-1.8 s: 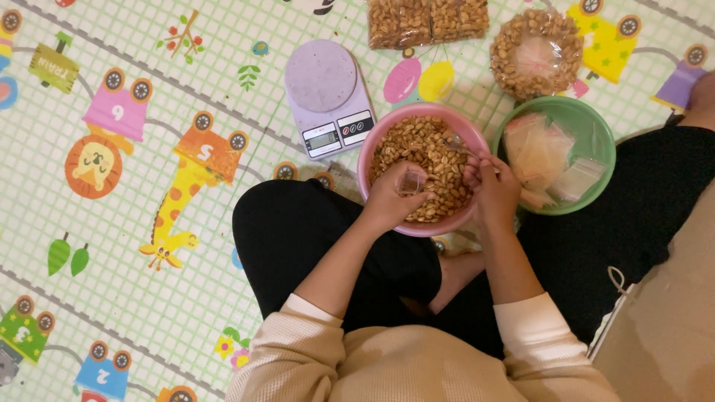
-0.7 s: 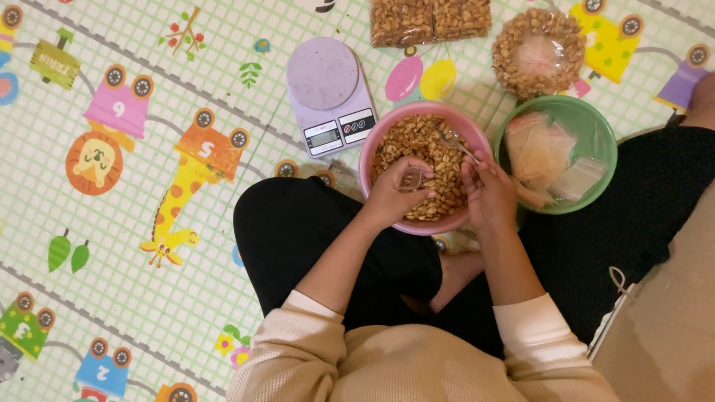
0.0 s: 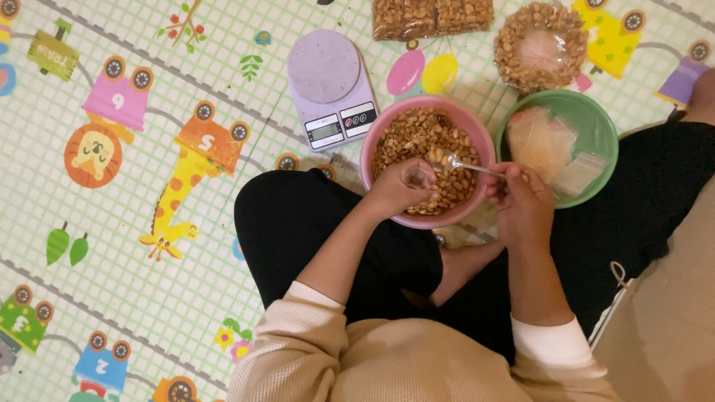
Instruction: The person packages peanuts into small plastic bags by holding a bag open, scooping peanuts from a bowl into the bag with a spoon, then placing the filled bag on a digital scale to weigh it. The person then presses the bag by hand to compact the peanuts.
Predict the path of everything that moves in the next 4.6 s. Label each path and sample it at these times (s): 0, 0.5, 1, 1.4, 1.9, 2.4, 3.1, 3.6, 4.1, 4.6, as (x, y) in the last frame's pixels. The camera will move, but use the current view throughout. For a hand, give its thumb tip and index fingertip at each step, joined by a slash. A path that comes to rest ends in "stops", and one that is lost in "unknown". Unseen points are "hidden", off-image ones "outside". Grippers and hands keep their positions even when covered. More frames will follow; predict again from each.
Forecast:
small clear plastic bag of peanuts: (417, 178) (417, 179) (411, 170) (371, 125) (319, 70) (314, 68) stops
metal spoon: (469, 166) (446, 184) (491, 172) (485, 173) (482, 168) (476, 165) stops
left hand: (433, 197)/(432, 180) (434, 196)/(431, 174) (420, 166)/(420, 161) (348, 116)/(348, 110) (295, 68)/(293, 67) (284, 62)/(293, 74) (261, 76)/(264, 86) (286, 82)/(280, 89) stops
right hand: (517, 166)/(500, 165) (474, 196)/(466, 192) (528, 185)/(513, 183) (518, 185)/(504, 184) (513, 180)/(500, 177) (505, 175)/(493, 174) stops

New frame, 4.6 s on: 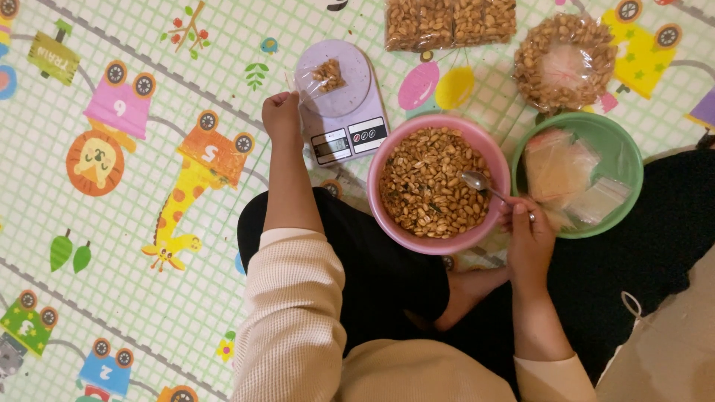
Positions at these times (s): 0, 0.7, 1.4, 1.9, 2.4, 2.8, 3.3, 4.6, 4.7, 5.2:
small clear plastic bag of peanuts: (321, 77) (321, 77) (321, 77) (320, 76) (322, 76) (364, 120) (444, 213) (447, 190) (452, 191) (457, 193)
metal spoon: (489, 189) (489, 190) (489, 188) (505, 180) (503, 184) (498, 182) (511, 189) (497, 182) (496, 181) (485, 178)
left hand: (296, 92)/(289, 97) (291, 95)/(287, 98) (302, 98)/(288, 97) (311, 98)/(292, 93) (312, 70)/(307, 78) (337, 100)/(344, 99) (463, 242)/(464, 199) (443, 192)/(448, 187) (453, 199)/(458, 194) (452, 196)/(453, 185)
right hand: (521, 204)/(508, 199) (520, 202)/(508, 200) (519, 202)/(506, 198) (518, 202)/(514, 195) (505, 202)/(503, 193) (527, 200)/(515, 193) (550, 208)/(537, 200) (520, 213)/(517, 203) (521, 212)/(520, 203) (459, 214)/(464, 203)

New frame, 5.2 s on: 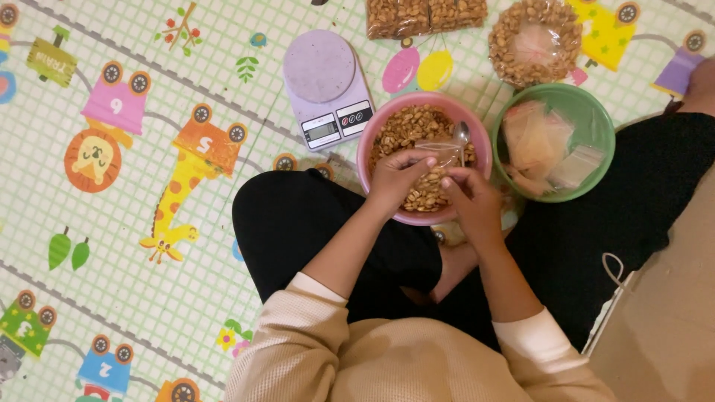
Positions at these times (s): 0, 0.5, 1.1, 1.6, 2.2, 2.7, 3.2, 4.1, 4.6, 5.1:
small clear plastic bag of peanuts: (439, 163) (446, 153) (448, 170) (440, 181) (439, 186) (437, 186) (438, 182) (441, 187) stops
left hand: (434, 164)/(434, 155) (442, 174)/(435, 155) (449, 191)/(445, 162) (442, 178)/(443, 173) (445, 183)/(445, 169) (443, 178)/(445, 169) (439, 184)/(437, 171) (445, 185)/(444, 171) (447, 179)/(449, 168) (443, 176)/(447, 168)
right hand: (442, 183)/(446, 173) (452, 171)/(454, 166) (453, 168)/(453, 164) (439, 183)/(441, 172) (441, 178)/(448, 169) (439, 184)/(441, 178) (437, 187)/(440, 175) (446, 179)/(449, 170) stops

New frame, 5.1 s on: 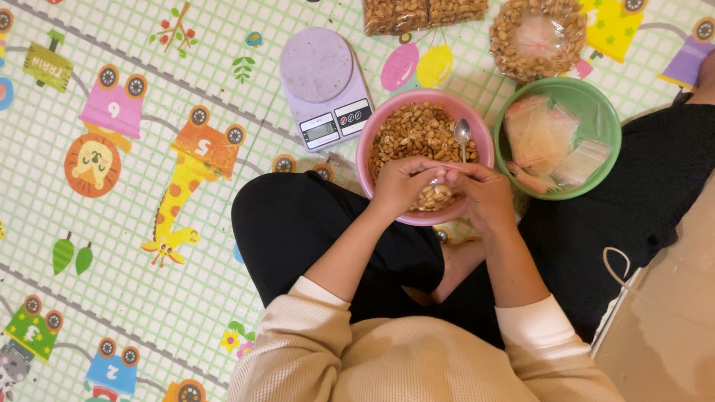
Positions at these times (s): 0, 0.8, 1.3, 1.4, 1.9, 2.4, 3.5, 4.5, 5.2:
left hand: (440, 175)/(444, 167) (442, 165)/(454, 159) (437, 164)/(449, 161) (438, 164)/(448, 162) (439, 167)/(448, 165) (441, 169)/(450, 167) (450, 189)/(455, 181) (451, 198)/(456, 186) (449, 173)/(450, 164)
right hand: (447, 176)/(451, 166) (471, 163)/(471, 157) (464, 166)/(462, 159) (462, 169)/(463, 162) (456, 172)/(456, 165) (452, 175)/(454, 163) (459, 169)/(457, 166) (452, 173)/(452, 170) (451, 171)/(453, 166)

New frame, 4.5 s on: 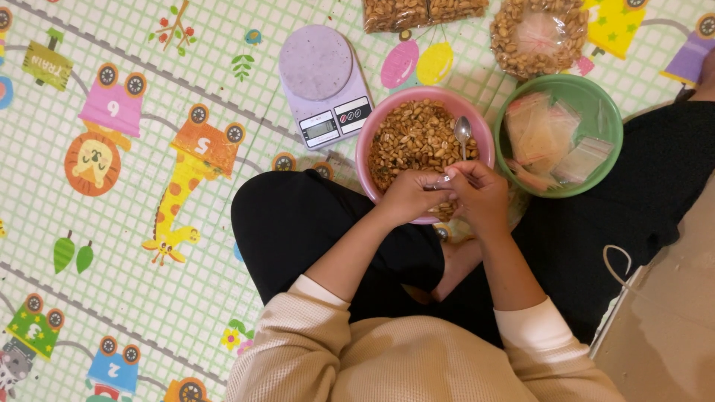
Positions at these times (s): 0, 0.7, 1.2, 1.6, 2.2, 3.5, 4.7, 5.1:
small clear plastic bag of peanuts: (444, 194) (441, 186) (438, 186) (444, 178) (443, 166) (454, 154) stops
left hand: (452, 198)/(457, 185) (450, 172)/(451, 164) (441, 169)/(438, 169) (438, 165)/(435, 164) (423, 153)/(433, 152) (439, 177)/(434, 166) (441, 177)/(434, 161) (441, 175)/(435, 160)
right hand: (452, 173)/(453, 169) (451, 170)/(453, 166) (446, 162)/(450, 164) (460, 158)/(464, 160) (442, 185)/(443, 162) (446, 176)/(452, 171) stops

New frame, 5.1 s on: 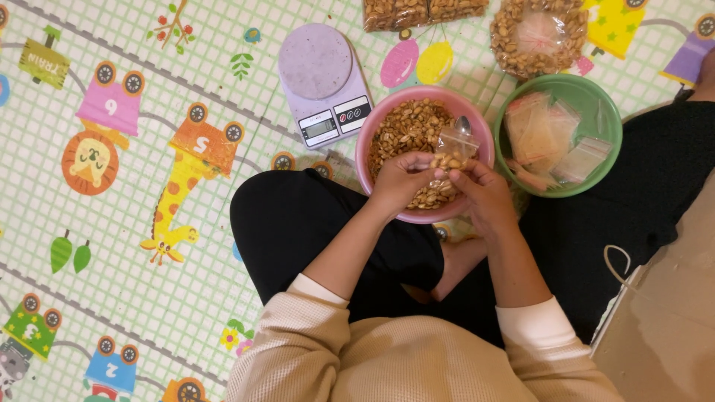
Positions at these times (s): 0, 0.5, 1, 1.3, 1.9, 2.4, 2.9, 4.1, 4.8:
small clear plastic bag of peanuts: (452, 153) (451, 160) (450, 164) (452, 162) (448, 162) (451, 166) (461, 161) (453, 160) (449, 169)
right hand: (450, 173)/(455, 169) (449, 173)/(451, 164) (447, 173)/(451, 162) (452, 165)/(449, 161) (447, 175)/(449, 167) (477, 156)/(476, 160) (448, 177)/(457, 162) (442, 180)/(446, 168) (461, 166)/(465, 169)

